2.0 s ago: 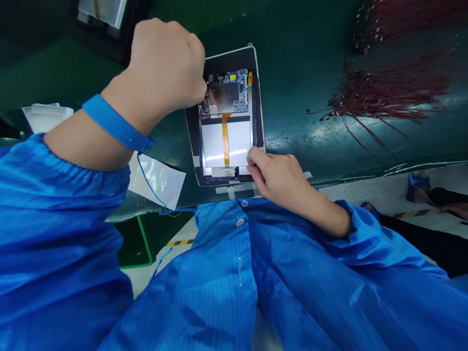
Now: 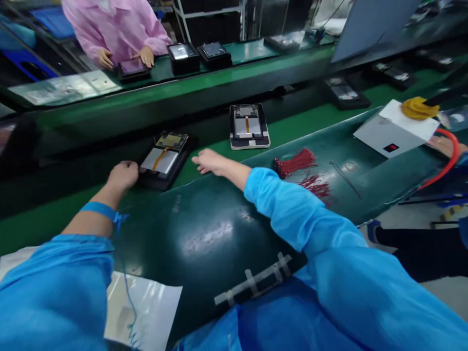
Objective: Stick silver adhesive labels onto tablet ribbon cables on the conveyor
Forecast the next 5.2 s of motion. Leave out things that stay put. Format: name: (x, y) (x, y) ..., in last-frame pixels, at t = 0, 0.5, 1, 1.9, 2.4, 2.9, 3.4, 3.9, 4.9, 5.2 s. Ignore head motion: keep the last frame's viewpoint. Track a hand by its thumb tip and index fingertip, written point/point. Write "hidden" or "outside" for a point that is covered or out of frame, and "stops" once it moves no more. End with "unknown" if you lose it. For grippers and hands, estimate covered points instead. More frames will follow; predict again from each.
open tablet with orange ribbon cable: (165, 156) (180, 149) (212, 143) (215, 213) (231, 245) stops
black foam pad: (165, 163) (155, 155) (141, 145) (210, 215) (225, 241) stops
right hand: (196, 148)/(200, 152) (181, 180)/(175, 168) (209, 148)/(213, 148) (231, 198)/(231, 188) (274, 221)/(268, 214) (276, 208)/(273, 213) (247, 248)/(248, 253) (243, 272)/(245, 273) (261, 288)/(266, 296) (262, 290)/(265, 298)

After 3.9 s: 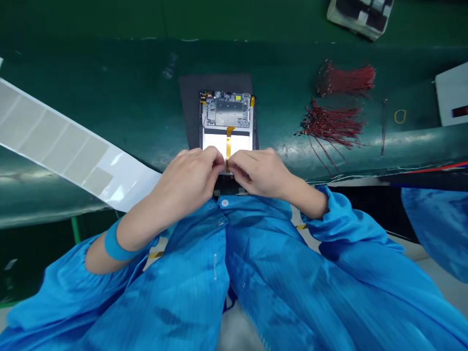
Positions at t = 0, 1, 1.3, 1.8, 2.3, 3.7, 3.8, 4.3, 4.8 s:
open tablet with orange ribbon cable: (363, 8) (363, 8) (363, 8) (363, 8) (363, 8) outside outside hidden hidden
white-edged foam tray: (358, 16) (358, 16) (358, 16) (358, 16) (358, 16) outside outside hidden hidden
backing sheet of silver labels: (66, 146) (66, 146) (66, 146) (66, 146) (66, 146) (66, 146) (66, 146) (66, 146) (69, 162)
left hand: (219, 166)/(218, 168) (213, 193)/(217, 190) (217, 195)/(225, 192) (226, 193)/(233, 188) (227, 190)/(235, 187) (209, 188)/(226, 181) (214, 190)/(231, 185) (135, 194)/(93, 171) (121, 226)/(80, 219)
right hand: (234, 165)/(233, 170) (245, 188)/(246, 195) (245, 189)/(245, 196) (244, 187)/(245, 195) (285, 135)/(279, 141) (431, 41)/(415, 39) (431, 39)/(409, 34) (287, 154)/(268, 149) (135, 210)/(118, 204)

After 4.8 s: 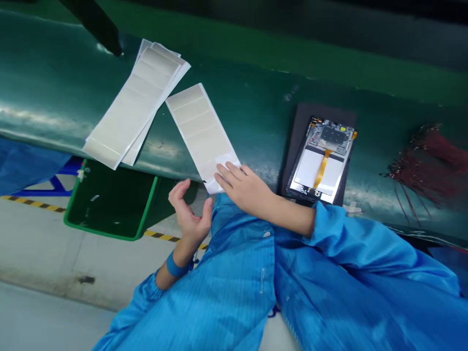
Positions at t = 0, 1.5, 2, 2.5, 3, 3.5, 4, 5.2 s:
backing sheet of silver labels: (203, 137) (215, 147) (209, 129) (225, 131) stops
silver adhesive label: hidden (218, 161) (314, 163) (311, 193) (304, 187) (301, 187) stops
left hand: (212, 196)/(191, 179) (221, 169)/(220, 177) (214, 157)/(212, 145) (262, 187)/(279, 172) (288, 197)/(305, 186) (291, 197)/(301, 187) (293, 198)/(301, 188) (309, 114)/(300, 116)
right hand: (225, 188)/(213, 178) (235, 173)/(224, 171) (329, 172)/(328, 168) (322, 190)/(320, 197) (317, 189)/(314, 195) (314, 191)/(313, 196) (312, 190)/(310, 194) (320, 204)/(314, 197)

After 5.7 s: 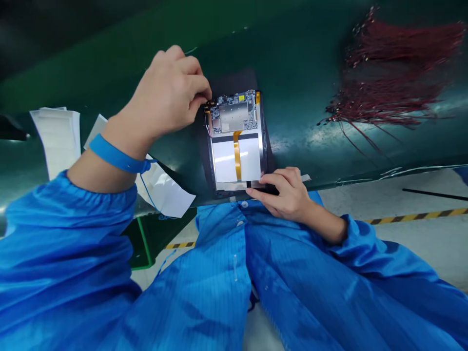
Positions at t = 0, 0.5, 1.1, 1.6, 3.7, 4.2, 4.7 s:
left hand: (206, 96)/(206, 99) (210, 102)/(214, 103) (131, 94)/(119, 103) (162, 128)/(147, 114) unknown
right hand: (259, 193)/(248, 191) (259, 193)/(250, 191) (258, 194)/(250, 191) (276, 193)/(271, 170) (181, 137)/(167, 129) (176, 130)/(162, 134) (341, 125)/(336, 121)

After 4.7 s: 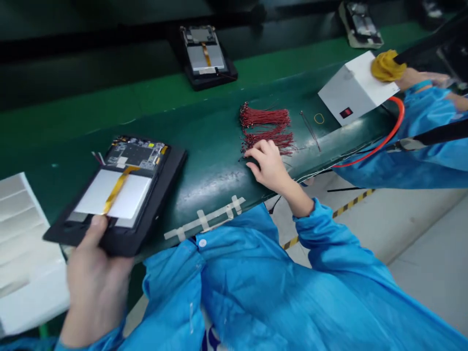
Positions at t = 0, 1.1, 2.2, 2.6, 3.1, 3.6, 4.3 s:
backing sheet of silver labels: (26, 252) (26, 252) (26, 252) (26, 252) (24, 254) (9, 290) outside
right hand: (252, 161)/(249, 159) (205, 194)/(206, 195) (203, 203)/(207, 209) (204, 205)/(206, 208) (163, 244)/(156, 250) (62, 298)/(38, 284) (32, 308)/(29, 307)

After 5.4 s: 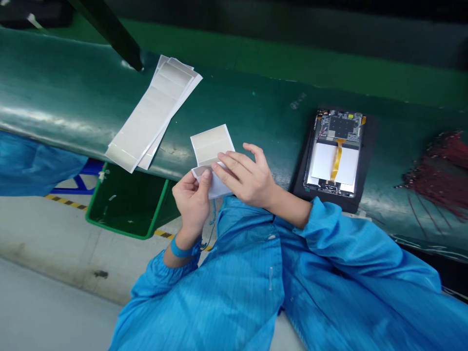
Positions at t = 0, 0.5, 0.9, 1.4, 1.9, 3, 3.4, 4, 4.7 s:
backing sheet of silver labels: (214, 161) (205, 156) (209, 152) stops
silver adhesive label: (208, 168) (221, 188) (338, 186) (328, 181) (324, 181) stops
left hand: (210, 171)/(211, 170) (192, 168)/(211, 165) unknown
right hand: (223, 175)/(210, 173) (243, 182)/(237, 183) (351, 186)/(352, 191) (335, 181)/(334, 185) (334, 183)/(332, 185) (334, 182)/(333, 184) (331, 183)/(332, 184) (339, 196)/(328, 184) (338, 195)/(334, 183)

